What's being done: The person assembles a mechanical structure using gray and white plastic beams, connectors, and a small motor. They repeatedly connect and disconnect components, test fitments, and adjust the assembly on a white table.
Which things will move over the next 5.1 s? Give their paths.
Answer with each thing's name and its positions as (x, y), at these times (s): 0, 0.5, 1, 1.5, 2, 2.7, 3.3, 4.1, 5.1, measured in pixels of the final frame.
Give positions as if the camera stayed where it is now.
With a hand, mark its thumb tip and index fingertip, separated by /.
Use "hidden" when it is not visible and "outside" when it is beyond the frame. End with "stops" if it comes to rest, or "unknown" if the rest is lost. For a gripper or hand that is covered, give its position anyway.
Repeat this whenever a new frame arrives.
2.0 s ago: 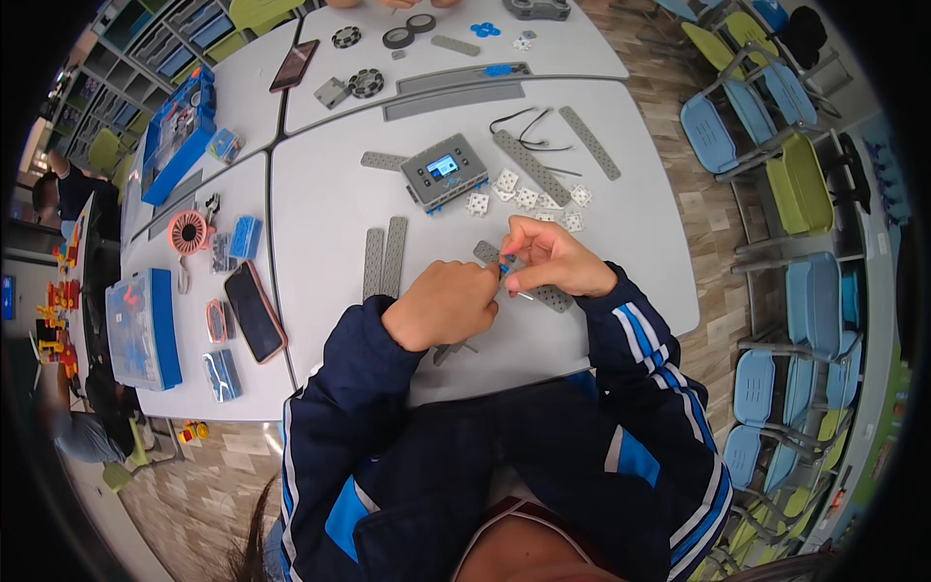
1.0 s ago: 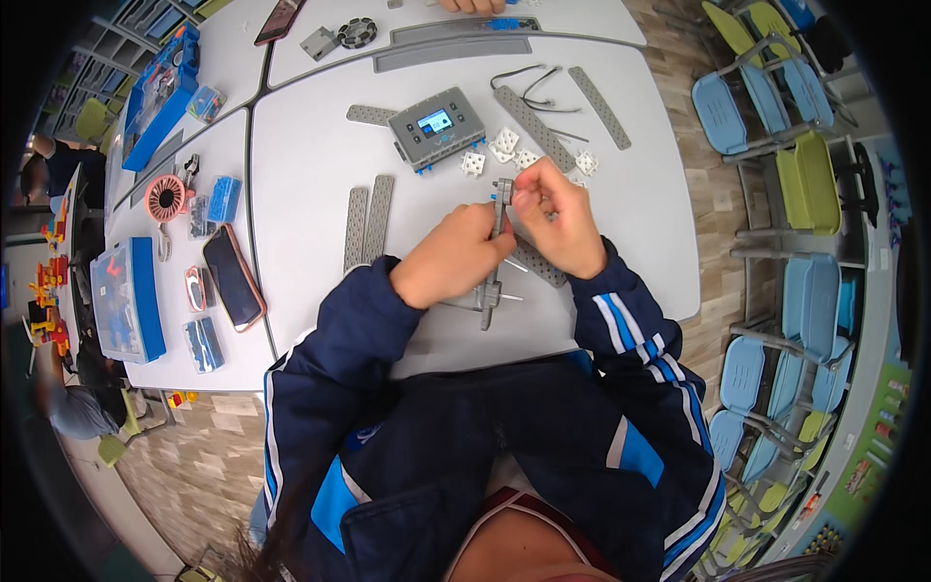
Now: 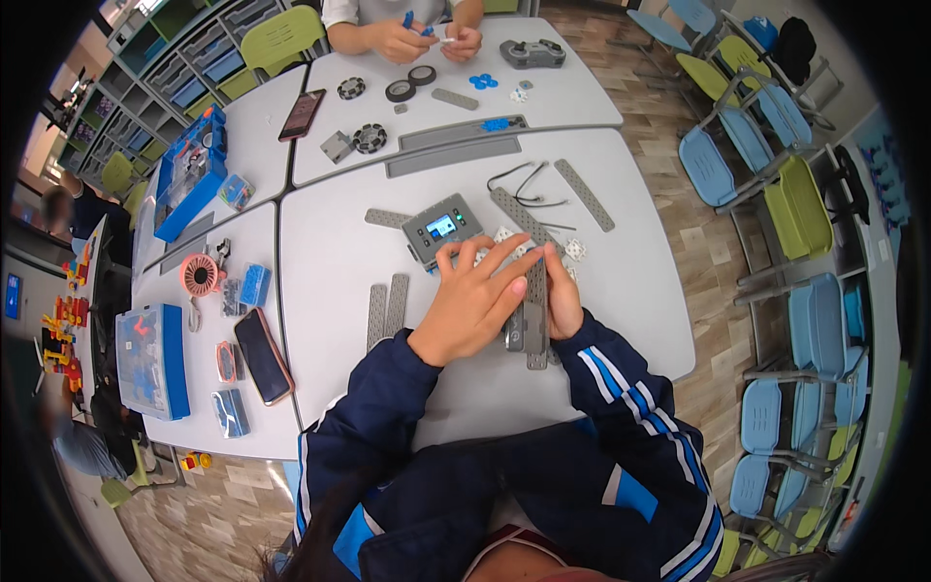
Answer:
gray perforated beam assembly with motor and blue pins: (535, 308) (529, 318) (522, 319) (518, 332) (468, 301) (442, 287) (434, 282) (489, 348) (484, 368)
small gray connector: hidden hidden hidden hidden (473, 234) (443, 225) (434, 217) hidden hidden
left hand: (520, 286)/(536, 259) (516, 279)/(528, 262) (533, 308)/(515, 266) (527, 333)/(521, 317) (469, 296)/(491, 270) (438, 284)/(461, 246) (430, 277)/(452, 241) (503, 322)/(493, 328) (492, 364)/(483, 359)
right hand: (551, 246)/(510, 251) (544, 252)/(507, 263) (545, 261)/(528, 276) (533, 277)/(531, 289) (556, 109)/(540, 89) (550, 102)/(528, 84) (548, 100)/(527, 82) (494, 292)/(504, 304) (510, 341)/(498, 335)

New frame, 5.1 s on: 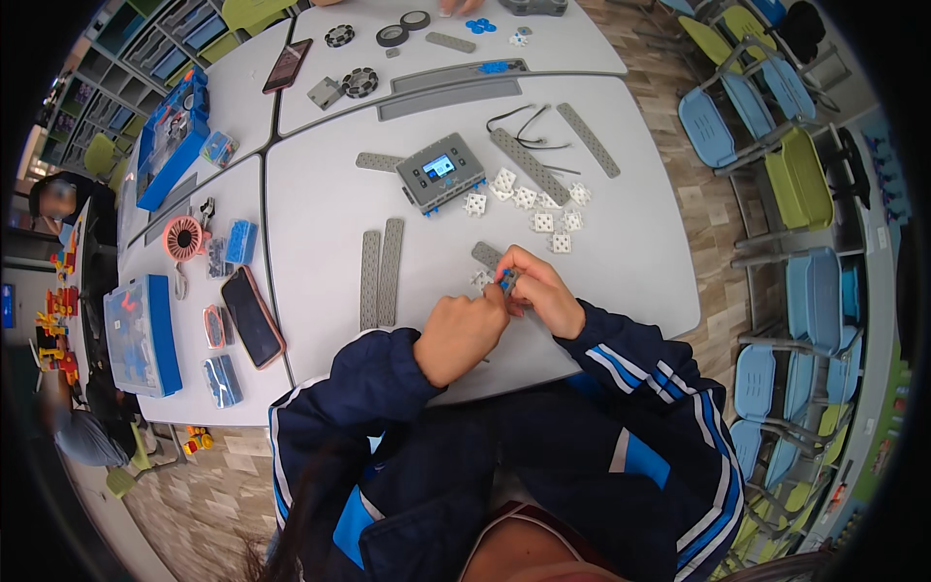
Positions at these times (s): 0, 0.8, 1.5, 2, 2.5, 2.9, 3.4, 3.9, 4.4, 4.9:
gray perforated beam assembly with motor and blue pins: (484, 317) (460, 316) (477, 326) (493, 366) (495, 376) (493, 383) (495, 400) (488, 353) (479, 338) (464, 291)
small gray connector: hidden hidden hidden hidden hidden hidden hidden (524, 322) (512, 305) (504, 279)
left hand: (493, 313)/(483, 308) (464, 323)/(459, 311) (490, 335)/(476, 318) (509, 382)/(490, 361) (508, 389)/(495, 370) (506, 392)/(491, 379) (505, 407)/(493, 390) (492, 356)/(488, 323) (491, 335)/(480, 307) (478, 290)/(468, 269)
right hand: (513, 288)/(499, 281) (487, 321)/(503, 330) (502, 328)/(508, 332) (516, 372)/(517, 373) (521, 384)/(517, 385) (515, 390)/(518, 391) (518, 408)/(516, 408) (509, 352)/(507, 357) (501, 329)/(506, 340) (488, 282)/(504, 297)

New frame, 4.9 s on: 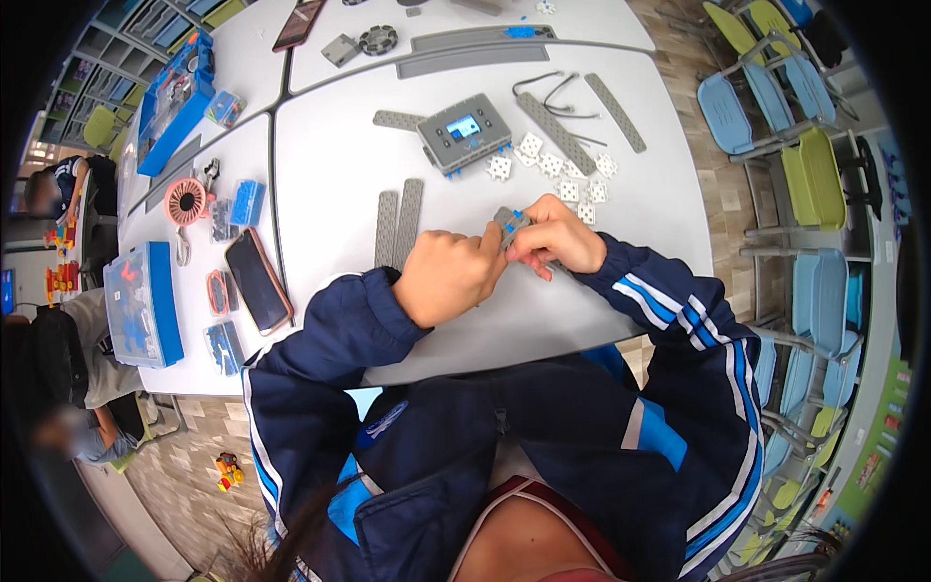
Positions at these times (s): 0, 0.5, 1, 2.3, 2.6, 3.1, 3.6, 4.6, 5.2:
gray perforated beam assembly with motor and blue pins: (486, 255) (487, 238) (475, 243) (407, 219) (409, 229) (473, 233) (522, 229) (478, 224) (462, 220)
small gray connector: (529, 245) (521, 219) (513, 195) (531, 4) outside outside hidden hidden hidden
left hand: (500, 254)/(491, 232) (500, 238)/(495, 217) (499, 211)/(477, 222) (420, 167)/(449, 185) (422, 172)/(452, 192) (473, 183)/(495, 194) (505, 221)/(509, 201) (494, 245)/(486, 217) (485, 241)/(475, 212)
right hand: (512, 247)/(528, 264) (513, 222)/(545, 244) (521, 214)/(524, 222) (534, 14)/outside (564, 9)/outside (539, 304)/(524, 237) (535, 267)/(539, 223) (521, 241)/(522, 205) (512, 232)/(513, 191)

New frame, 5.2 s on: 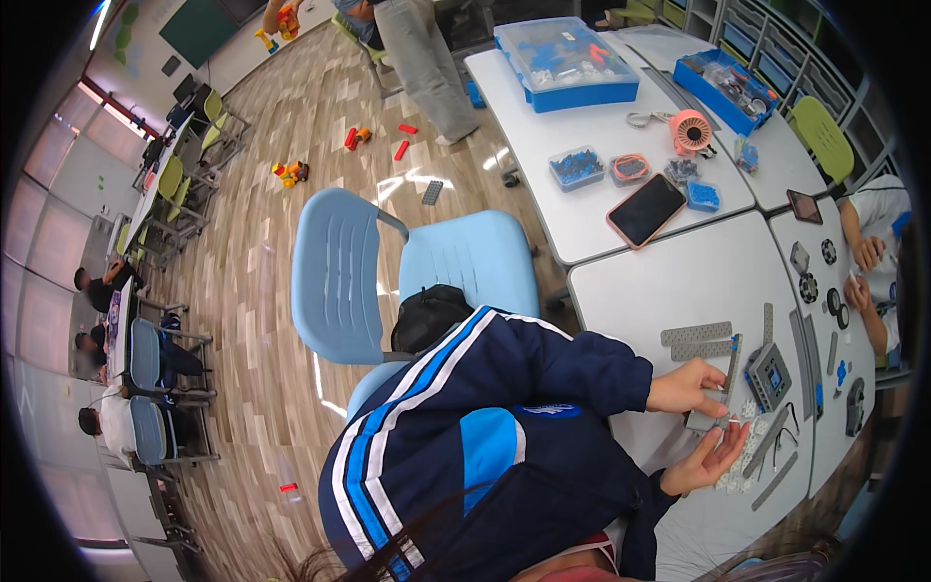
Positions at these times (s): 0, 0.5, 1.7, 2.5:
gray perforated beam assembly with motor and blue pins: (724, 393) (725, 394) (687, 442) (645, 452)
left hand: (721, 415)/(731, 401) (727, 413)/(725, 396) (712, 423)/(707, 430) (637, 462)/(627, 466)
right hand: (720, 431)/(742, 424) (707, 421)/(740, 418) (676, 442)/(663, 441) (604, 467)/(613, 464)

